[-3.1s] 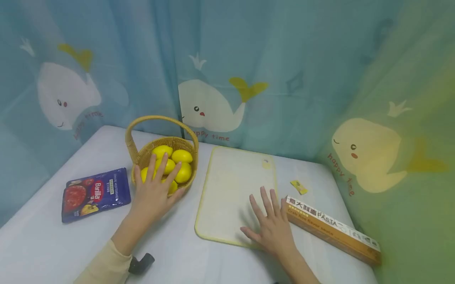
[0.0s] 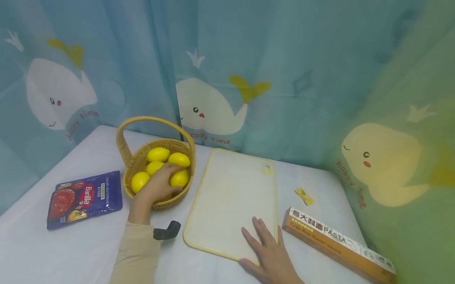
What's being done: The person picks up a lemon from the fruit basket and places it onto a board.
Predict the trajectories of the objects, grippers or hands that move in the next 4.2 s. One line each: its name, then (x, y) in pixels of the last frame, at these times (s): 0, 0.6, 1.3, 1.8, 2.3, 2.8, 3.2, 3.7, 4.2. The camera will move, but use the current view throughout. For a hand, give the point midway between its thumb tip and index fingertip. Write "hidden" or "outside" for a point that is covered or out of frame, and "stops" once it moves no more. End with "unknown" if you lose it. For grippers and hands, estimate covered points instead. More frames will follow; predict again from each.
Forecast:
yellow lemon: (179, 179) (179, 178) (179, 178) (179, 176) (179, 174) (179, 173) (185, 177) (208, 180) (225, 169)
left hand: (192, 177) (192, 176) (192, 176) (192, 174) (192, 173) (192, 172) (198, 176) (222, 179) (235, 168)

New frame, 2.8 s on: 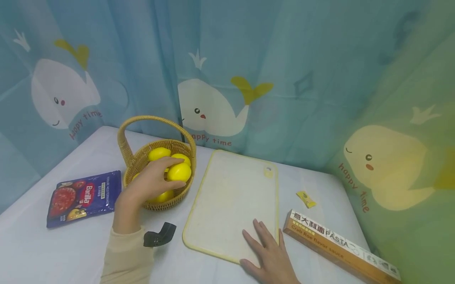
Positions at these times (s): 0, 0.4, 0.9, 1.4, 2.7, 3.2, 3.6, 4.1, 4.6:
yellow lemon: (179, 173) (185, 177) (208, 179) (225, 170) (225, 170) (224, 171) (226, 173) (228, 178) (226, 174)
left hand: (192, 172) (199, 175) (222, 179) (236, 169) (234, 169) (234, 168) (234, 167) (239, 172) (238, 172)

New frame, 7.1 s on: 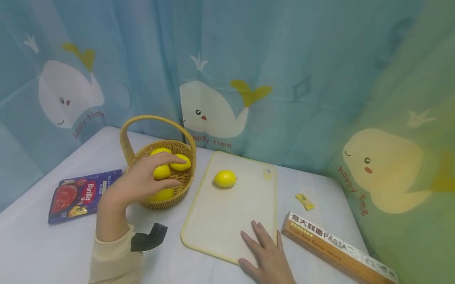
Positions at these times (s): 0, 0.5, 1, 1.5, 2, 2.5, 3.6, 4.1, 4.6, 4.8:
yellow lemon: (161, 193) (161, 193) (162, 192) (167, 191) (168, 188) (172, 186) (171, 184) (171, 183) (179, 185) (184, 187)
left hand: (191, 175) (176, 185) (174, 191) (178, 189) (180, 187) (183, 185) (183, 184) (183, 183) (191, 187) (197, 188)

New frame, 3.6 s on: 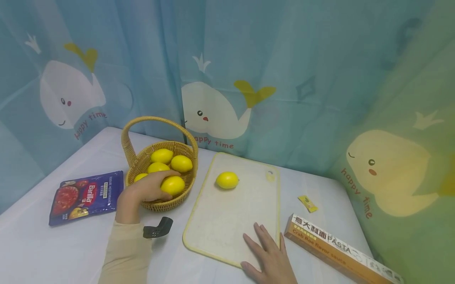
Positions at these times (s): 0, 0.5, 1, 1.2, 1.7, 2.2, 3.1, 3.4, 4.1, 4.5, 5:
yellow lemon: (173, 185) (172, 185) (181, 187) (186, 189) (204, 192) (217, 201) (220, 199) (220, 198) (225, 196) stops
left hand: (184, 185) (184, 185) (193, 189) (199, 190) (215, 194) (226, 202) (229, 200) (229, 198) stops

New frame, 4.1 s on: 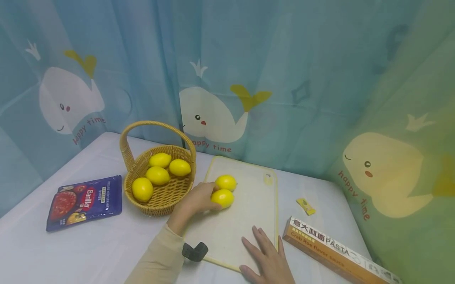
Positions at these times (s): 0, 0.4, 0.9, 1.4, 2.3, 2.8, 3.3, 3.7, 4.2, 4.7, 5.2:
left hand: (229, 201) (229, 200) (229, 198) (229, 200) (229, 202) (230, 200) (230, 200) (230, 200) (230, 200) (229, 198) (226, 192)

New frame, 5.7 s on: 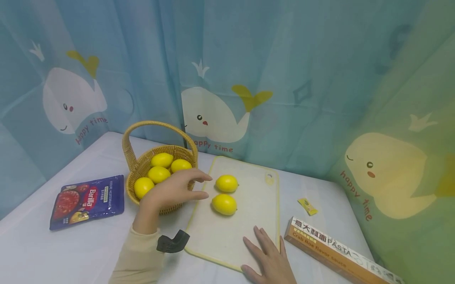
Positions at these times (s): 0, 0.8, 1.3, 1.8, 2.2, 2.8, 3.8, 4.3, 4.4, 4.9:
yellow lemon: (181, 166) (181, 166) (181, 166) (181, 166) (183, 168) (182, 172) (180, 176) stops
left hand: (218, 188) (191, 169) (191, 159) (192, 161) (192, 164) (193, 171) (193, 173) stops

